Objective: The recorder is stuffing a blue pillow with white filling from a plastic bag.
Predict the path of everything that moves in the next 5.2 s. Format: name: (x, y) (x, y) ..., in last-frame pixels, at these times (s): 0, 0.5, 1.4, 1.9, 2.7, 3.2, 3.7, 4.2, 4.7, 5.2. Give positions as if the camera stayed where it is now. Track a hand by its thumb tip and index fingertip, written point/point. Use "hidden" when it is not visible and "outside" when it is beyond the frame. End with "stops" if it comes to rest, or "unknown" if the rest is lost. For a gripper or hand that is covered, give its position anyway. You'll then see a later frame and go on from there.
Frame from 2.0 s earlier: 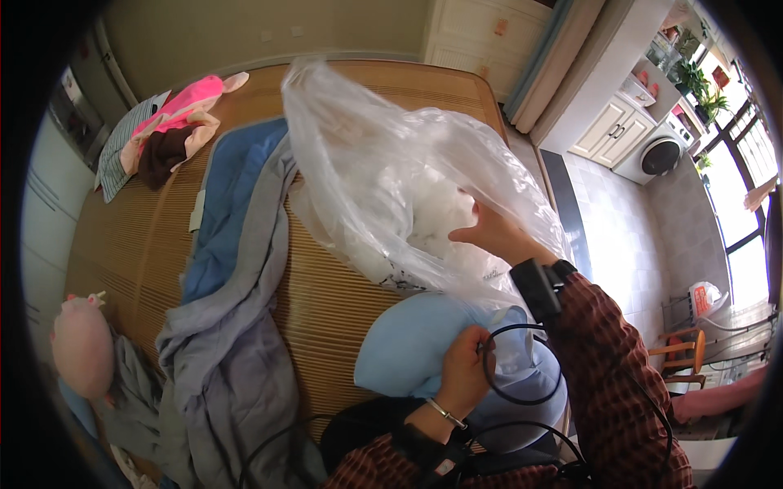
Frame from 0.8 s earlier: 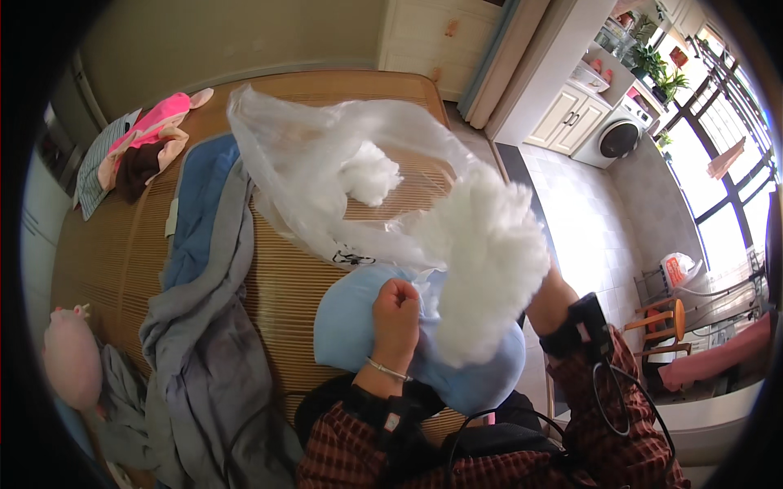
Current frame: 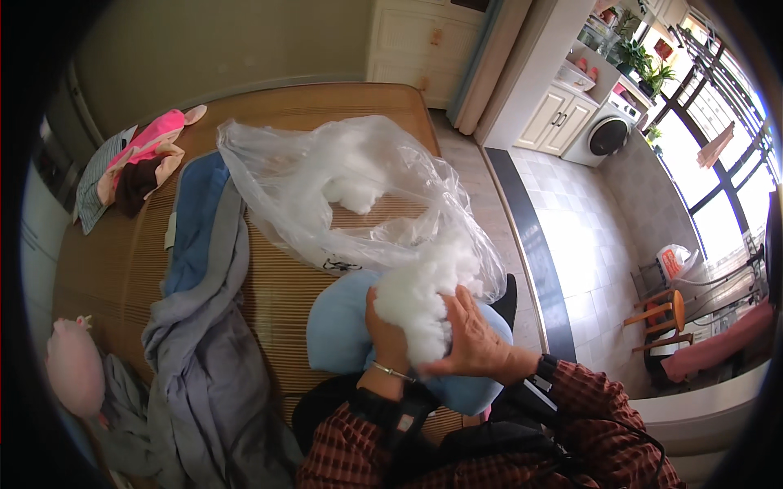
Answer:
blue pillow: (410, 345) (411, 344) (406, 344) (394, 339) (404, 345) (390, 340) (404, 345) (391, 335) (402, 339) (391, 337)
clump of white filling: (425, 293) (431, 299) (437, 294) (434, 278) (439, 294) (429, 282) (441, 286) (442, 274) (426, 293) (432, 292)
left hand: (413, 293)/(401, 285) (417, 305)/(409, 302) (423, 323)/(420, 311) (436, 331)/(437, 322) (422, 323)/(408, 319) (433, 318)/(419, 327) (420, 313)/(404, 320) (425, 314)/(423, 333) (420, 309)/(410, 325) (423, 304)/(416, 326)
right hand: (428, 348)/(437, 296) (434, 324)/(425, 305) (436, 350)/(430, 310) (412, 315)/(407, 308) (438, 356)/(430, 308) (400, 304)/(397, 304) (442, 339)/(420, 322) (425, 261)/(406, 302) (436, 297)/(428, 261) (414, 332)/(406, 334)

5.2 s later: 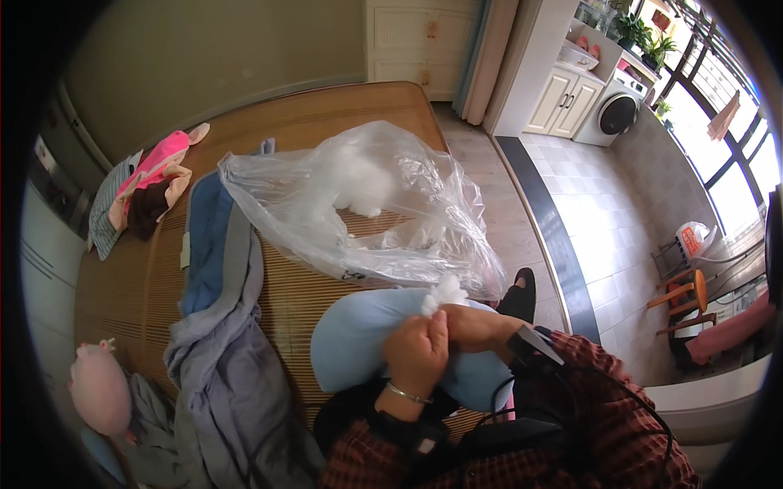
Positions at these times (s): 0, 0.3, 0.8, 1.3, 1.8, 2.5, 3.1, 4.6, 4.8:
blue pillow: (404, 345) (411, 343) (418, 346) (393, 339) (414, 343) (400, 340) (395, 334) (426, 328) (438, 327)
clump of white filling: (444, 295) (431, 282) (424, 296) (430, 300) (424, 308) (407, 295) hidden hidden hidden
left hand: (434, 310)/(429, 332) (404, 298)/(415, 310) (408, 296)/(418, 310) (440, 315)/(433, 335) (398, 297)/(409, 306) (414, 301)/(407, 318) (444, 318)/(434, 337) (377, 295)/(405, 292) (369, 293)/(396, 287)
right hand: (428, 337)/(420, 339) (415, 314)/(413, 313) (444, 323)/(442, 304) (416, 329)/(420, 332) (443, 309)/(421, 276) (421, 313)/(411, 307) (426, 298)/(411, 325) (487, 406)/(465, 382) (502, 394)/(491, 379)

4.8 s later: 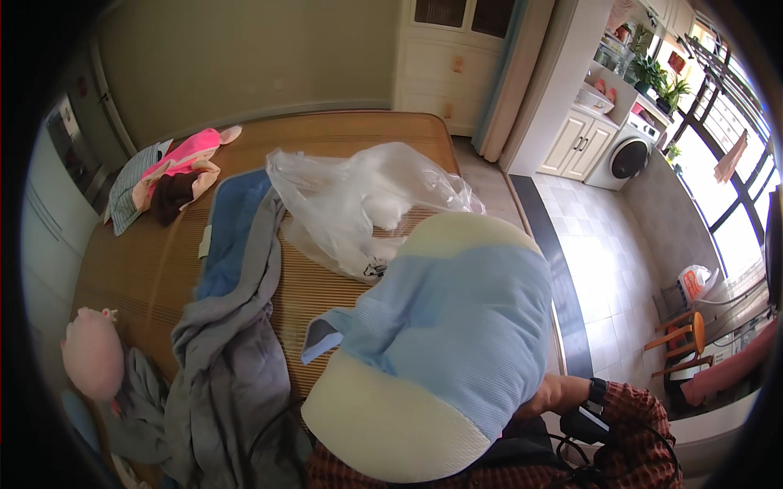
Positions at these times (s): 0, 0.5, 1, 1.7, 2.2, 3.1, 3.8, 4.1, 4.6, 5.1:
blue pillow: (434, 342) (476, 326) (461, 318) (475, 323) (533, 358) (449, 319) (428, 322) (420, 314) (417, 299) (429, 306)
left hand: (374, 305)/(399, 303) (355, 304)/(380, 295) (329, 293)/(352, 276) (322, 289)/(335, 273) (370, 300)/(389, 291) (389, 299)/(410, 293) (370, 311)/(368, 300) (394, 297)/(373, 302) (462, 309)/(444, 303) (469, 340)/(473, 337)
right hand: (489, 410)/(479, 396) (523, 375)/(496, 349) (556, 340)/(533, 302) (585, 298)/(548, 280) (603, 281)/(575, 264) (519, 266)/(497, 266) (494, 289)/(479, 290) (470, 301)/(466, 300) (488, 325)/(483, 299) (473, 339)/(465, 329)

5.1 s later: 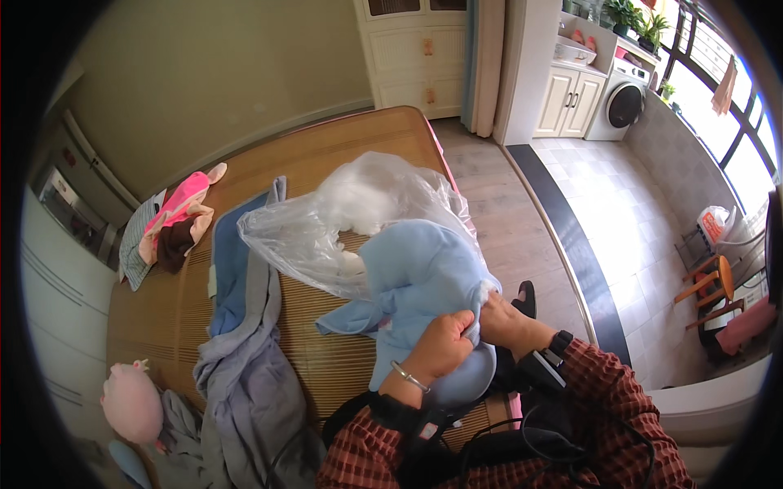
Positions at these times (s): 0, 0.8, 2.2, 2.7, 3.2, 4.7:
blue pillow: (426, 306) (434, 338) (422, 356) (405, 359) (415, 352) (394, 351)
left hand: (467, 337)/(472, 333) (450, 332)/(451, 319) (481, 346)/(463, 326) (454, 335)/(452, 332) (454, 335)/(440, 333) (440, 329)/(434, 316)
right hand: (480, 331)/(470, 322) (500, 345)/(488, 322) (495, 370)/(486, 363) (484, 365)/(469, 356) (482, 352)/(467, 345) (445, 298)/(418, 301)

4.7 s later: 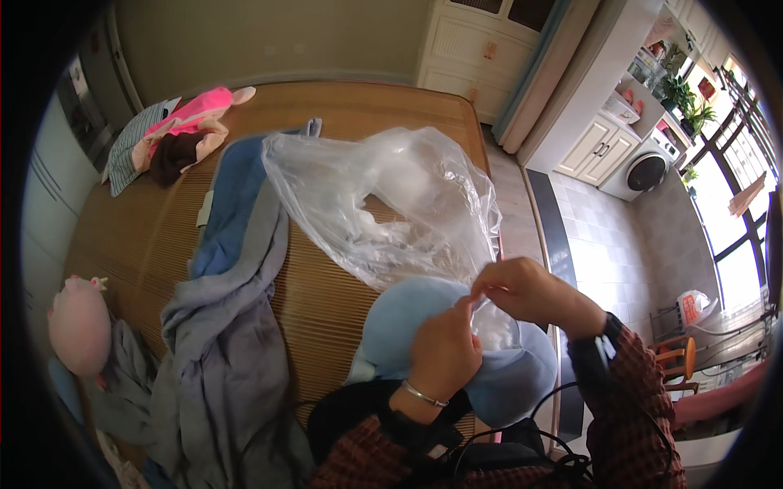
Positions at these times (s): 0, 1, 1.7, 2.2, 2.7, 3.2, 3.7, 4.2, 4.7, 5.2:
clear plastic bag: (391, 205) (410, 216) (436, 219) (460, 224) (429, 231) (400, 224) (408, 232) (390, 213) (400, 207) (414, 184)
clump of white filling: (399, 180) (399, 180) hidden hidden hidden hidden hidden (448, 212) (458, 246) (489, 274)
left hand: (472, 330)/(471, 315) (392, 265)/(382, 248) (434, 277)/(442, 272) (437, 287)/(453, 282) (363, 270)/(374, 247) (371, 274)/(372, 257) (418, 283)/(414, 298) (336, 256)/(336, 251) (348, 274)/(319, 250) (490, 350)/(487, 343)
right hand: (493, 300)/(463, 297) (454, 248)/(450, 246) (424, 240)/(417, 228) (457, 231)/(453, 222) (476, 226)/(475, 221) (432, 249)/(437, 226) (403, 278)/(400, 260) (455, 217)/(454, 201) (486, 238)/(481, 242) (504, 286)/(504, 272)

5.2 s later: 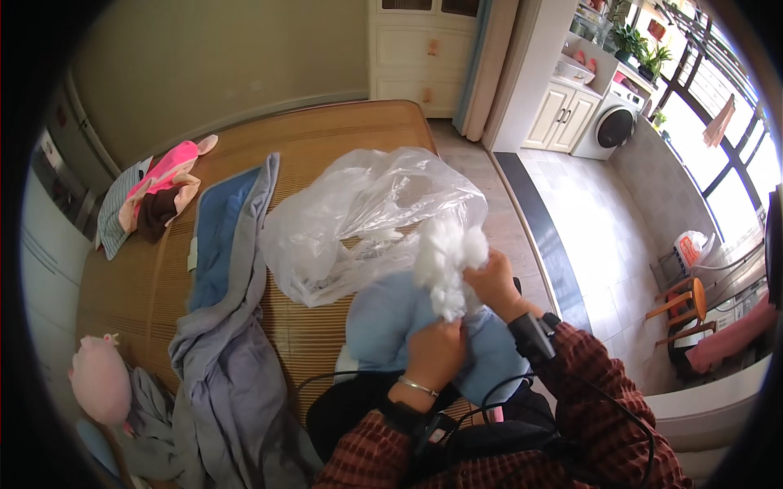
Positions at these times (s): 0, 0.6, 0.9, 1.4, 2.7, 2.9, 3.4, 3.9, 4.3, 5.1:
blue pillow: (434, 336) (442, 345) (422, 322) (395, 343) (378, 332) (384, 324) (377, 323) (402, 313) (386, 322) (386, 322)
clump of white filling: (447, 260) (417, 237) (409, 287) (467, 293) (475, 311) (473, 301) (467, 276) (461, 252) (442, 261) (430, 263)
left hand: (460, 331)/(457, 326) (447, 294)/(450, 268) (439, 313)/(439, 297) (445, 337)/(443, 330) (454, 301)/(441, 310) (468, 304)/(455, 313) (457, 281)/(451, 291) (454, 295)/(444, 291) (446, 306)/(435, 302) (436, 301)/(431, 300)
right hand: (461, 268)/(460, 256) (461, 277)/(458, 251) (445, 311)/(436, 293) (450, 337)/(444, 334) (477, 317)/(463, 310) (476, 299)/(469, 295) (448, 287)/(443, 284) (460, 280)/(462, 279) (457, 292)/(441, 272) (451, 299)/(448, 282)

